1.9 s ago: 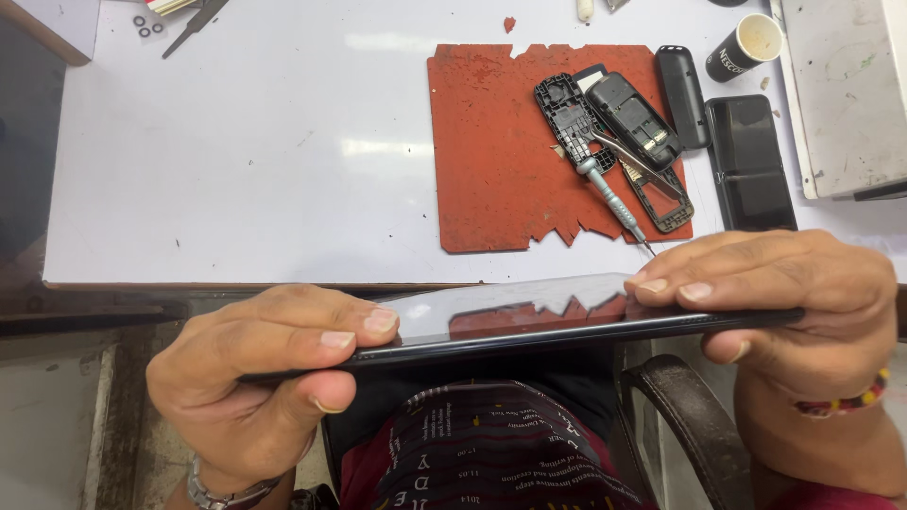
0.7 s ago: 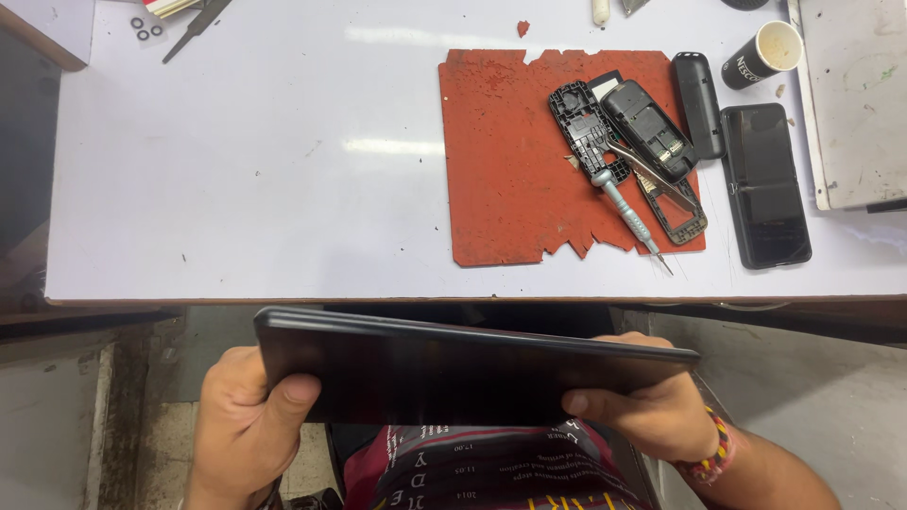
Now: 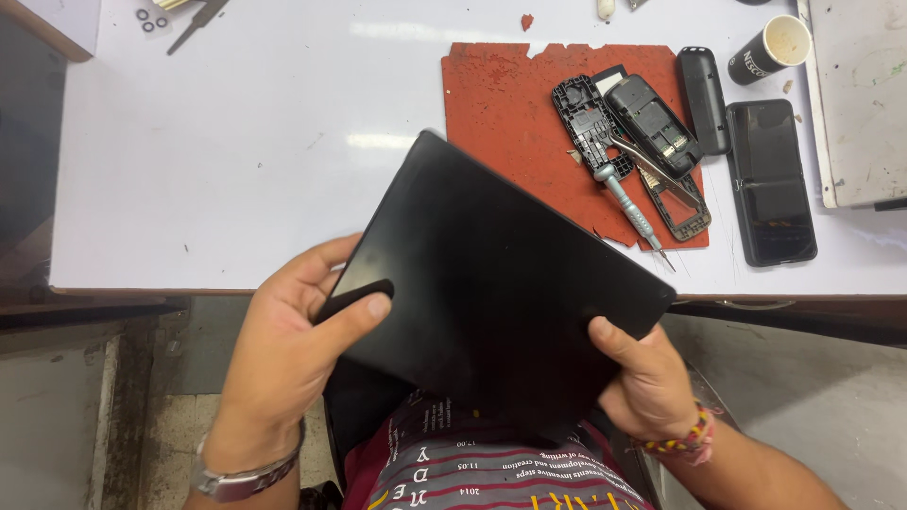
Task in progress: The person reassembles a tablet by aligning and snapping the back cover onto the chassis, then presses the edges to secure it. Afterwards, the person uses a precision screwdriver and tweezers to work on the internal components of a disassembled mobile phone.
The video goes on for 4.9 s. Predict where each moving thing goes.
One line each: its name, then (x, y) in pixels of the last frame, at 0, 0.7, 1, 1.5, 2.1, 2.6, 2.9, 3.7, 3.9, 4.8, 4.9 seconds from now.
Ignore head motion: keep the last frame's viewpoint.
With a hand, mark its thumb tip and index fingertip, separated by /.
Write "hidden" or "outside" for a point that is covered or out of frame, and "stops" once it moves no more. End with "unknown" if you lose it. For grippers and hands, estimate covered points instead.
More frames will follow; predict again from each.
black tablet: (496, 288) (511, 251) (508, 236) (511, 223) (514, 222) (513, 221) (513, 222) (514, 222) (514, 222) (514, 226) (517, 232)
left hand: (384, 299)/(384, 239) (415, 193)/(425, 161) (423, 163)/(429, 137) (452, 146)/(436, 122) (463, 173)/(450, 134) (461, 176)/(451, 133) (465, 185)/(451, 129) (470, 181)/(451, 130) (469, 187)/(450, 127) (455, 165)/(417, 97) (453, 169)/(424, 122)
right hand: (596, 327)/(579, 281) (592, 304)/(632, 226) (579, 303)/(623, 224) (526, 323)/(526, 247) (465, 267)/(485, 151) (442, 250)/(476, 113) (441, 254)/(476, 101) (441, 240)/(495, 82) (447, 241)/(500, 83) (570, 364)/(566, 388) (566, 352)/(549, 373)

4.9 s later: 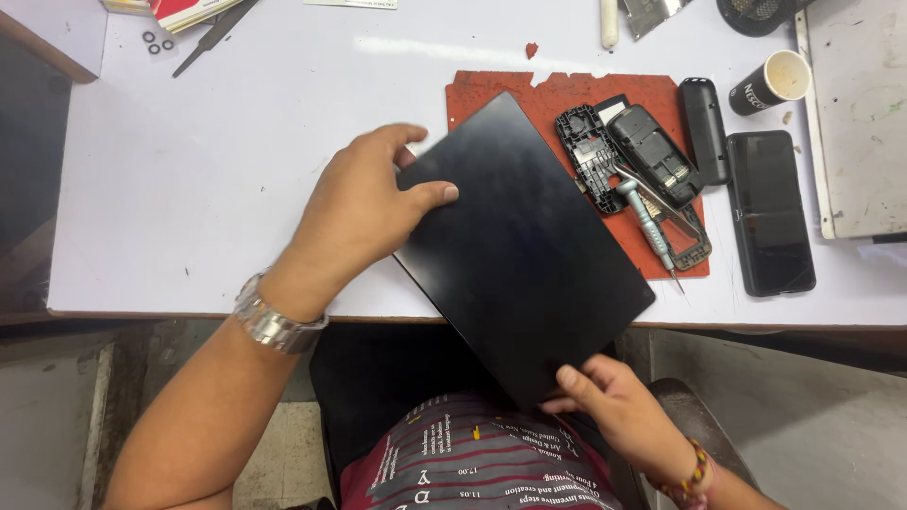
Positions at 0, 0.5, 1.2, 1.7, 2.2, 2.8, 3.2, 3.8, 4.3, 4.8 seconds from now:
black tablet: (517, 252) (508, 290) (561, 351) (519, 358) (471, 316) (345, 231) (232, 218) (248, 200) (264, 193) (264, 193)
silver precision screwdriver: (652, 231) (652, 231) (652, 231) (652, 231) (652, 231) (654, 224) (734, 187) (707, 164) (602, 270) (597, 284)
black keypad phone with open back: (655, 156) (655, 156) (655, 156) (655, 156) (655, 156) (655, 156) (655, 156) (659, 152) (546, 238) (532, 246)
left hand: (455, 190)/(426, 142) (386, 248)/(402, 248) (376, 308)/(418, 291) (348, 343)/(396, 243) (351, 308)/(378, 273) (230, 268)/(243, 233) (126, 271)/(113, 223) (177, 256)/(103, 219) (204, 256)/(149, 217) (486, 308)/(480, 262)
right hand: (564, 371)/(547, 392) (582, 380)/(621, 416) (624, 408)/(620, 394) (662, 390)/(649, 370) (620, 307)/(620, 284) (652, 232)/(669, 196) (686, 191)/(707, 171) (666, 174)/(699, 143) (565, 258)/(595, 227) (560, 291)/(571, 254)

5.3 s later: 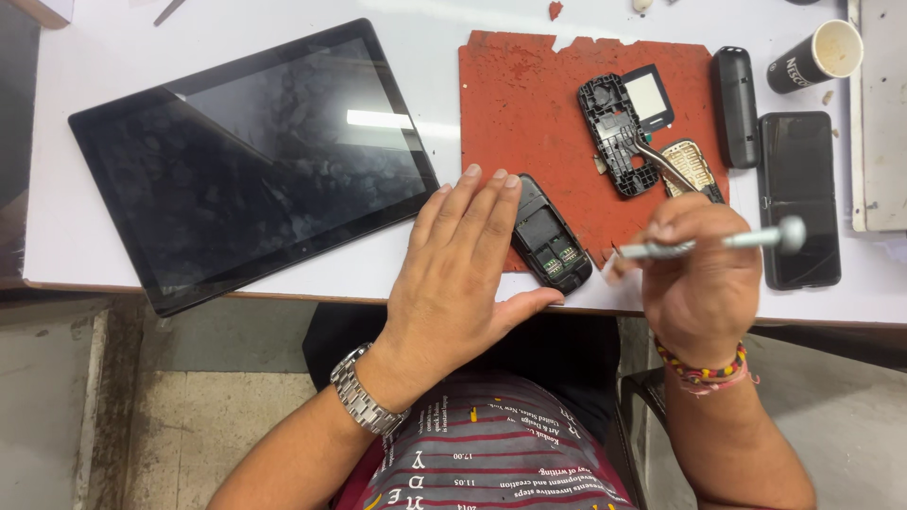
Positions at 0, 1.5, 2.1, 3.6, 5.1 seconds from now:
silver precision screwdriver: (701, 245) (605, 261) (635, 216) (633, 222) (712, 259)
left hand: (561, 303)/(511, 179) (554, 297)/(513, 224) (571, 315)/(520, 208) (573, 312)/(520, 211) (558, 284)/(540, 205)
right hand: (693, 234)/(667, 237) (567, 248)/(585, 240) (576, 218)/(590, 208) (578, 219)/(597, 216) (708, 245)/(674, 263)

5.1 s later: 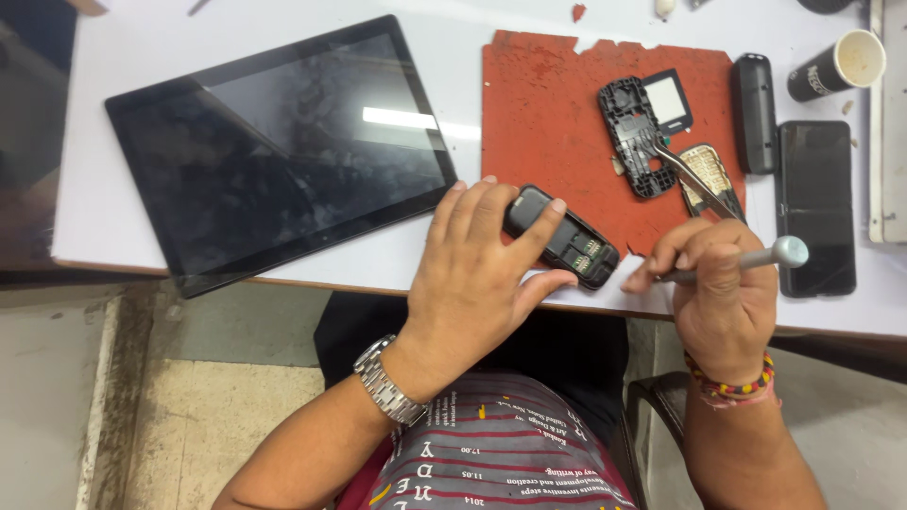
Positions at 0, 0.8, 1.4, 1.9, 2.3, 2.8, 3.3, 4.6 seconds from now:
silver precision screwdriver: (726, 265) (685, 240) (646, 229) (654, 245) (647, 237) (641, 226) stops
black keypad phone with open back: (561, 238) (569, 235) (560, 227) (556, 237) (557, 237) (545, 241) (546, 248) (512, 239)
curved metal tweezers: (697, 187) (697, 187) (697, 187) (697, 187) (697, 187) (687, 190) (714, 192) (632, 245)
left hand: (570, 284)/(555, 206) (536, 258)/(540, 242) (545, 250)/(521, 251) (547, 267)/(546, 224) (546, 268)/(539, 188) (540, 277)/(533, 206) (537, 281)/(534, 222) (517, 288)/(463, 150)
right hand: (723, 250)/(686, 268) (655, 241)/(665, 222) (624, 227)/(637, 204) (623, 244)/(636, 218) (627, 234)/(643, 213) (678, 205)/(694, 185) (702, 198)/(718, 190) (626, 244)/(608, 235)

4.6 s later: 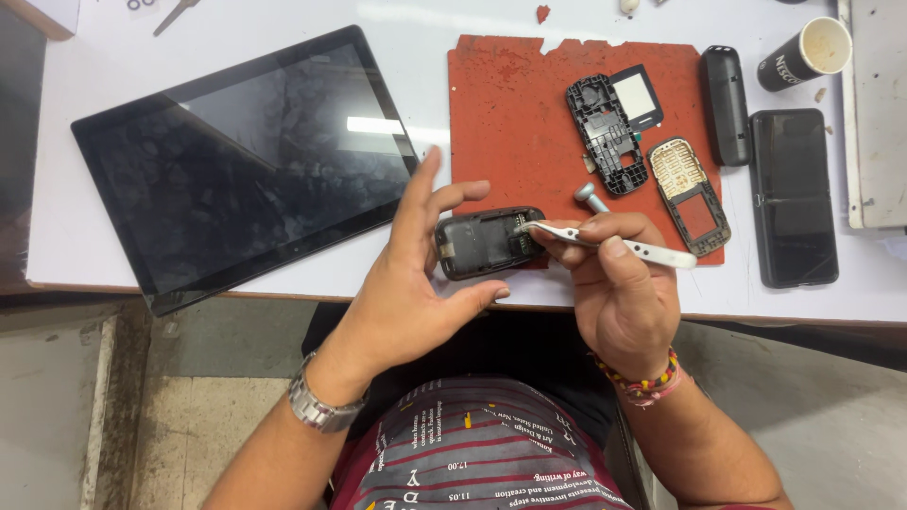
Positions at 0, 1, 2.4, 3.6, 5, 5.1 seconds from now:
black keypad phone with open back: (492, 242) (487, 261) (511, 250) (496, 264) stops
curved metal tweezers: (612, 242) (616, 279) (640, 259) (636, 273) (617, 282) (619, 277)
left hand: (499, 291)/(438, 156) (485, 295)/(492, 212) (507, 285)/(515, 201) (483, 295)/(504, 224) (501, 298)/(498, 210) (502, 297)/(499, 209)
right hand: (607, 242)/(588, 234) (562, 256)/(591, 263) (588, 240)/(610, 253) (585, 256)/(611, 267) (559, 256)/(590, 270) (558, 253)/(591, 267)

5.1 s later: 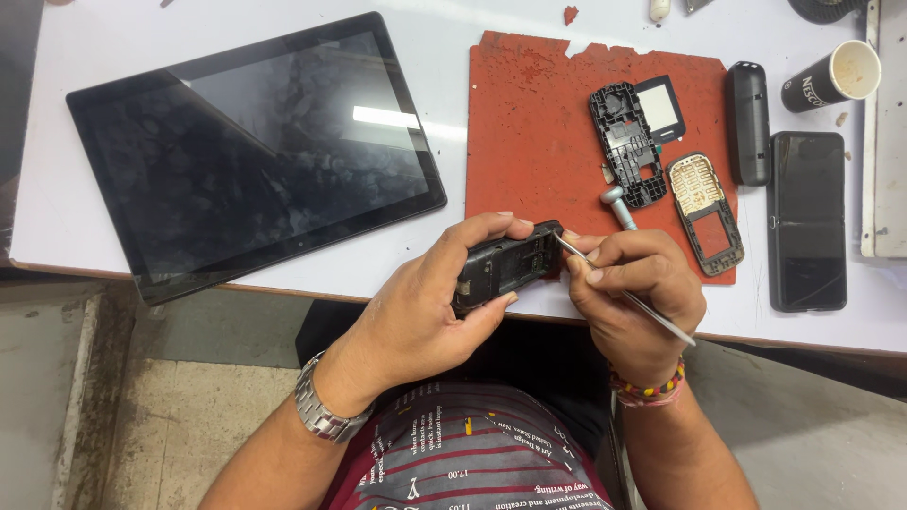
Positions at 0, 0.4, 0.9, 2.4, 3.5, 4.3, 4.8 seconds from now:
black keypad phone with open back: (507, 266) (507, 266) (509, 267) (513, 244) (482, 248) stops
curved metal tweezers: (626, 290) (627, 293) (631, 289) (741, 325) (607, 278) (631, 250) (631, 249)
left hand: (506, 303)/(509, 214) (504, 304)/(511, 217) (504, 305)/(513, 217) (521, 302)/(537, 290) (477, 270)/(472, 223) stops
right hand: (564, 261)/(598, 278) (571, 264)/(601, 281) (578, 262)/(605, 277) (713, 264)/(714, 258) (558, 250)/(580, 257) (579, 239)/(603, 238) (580, 238)/(605, 237)

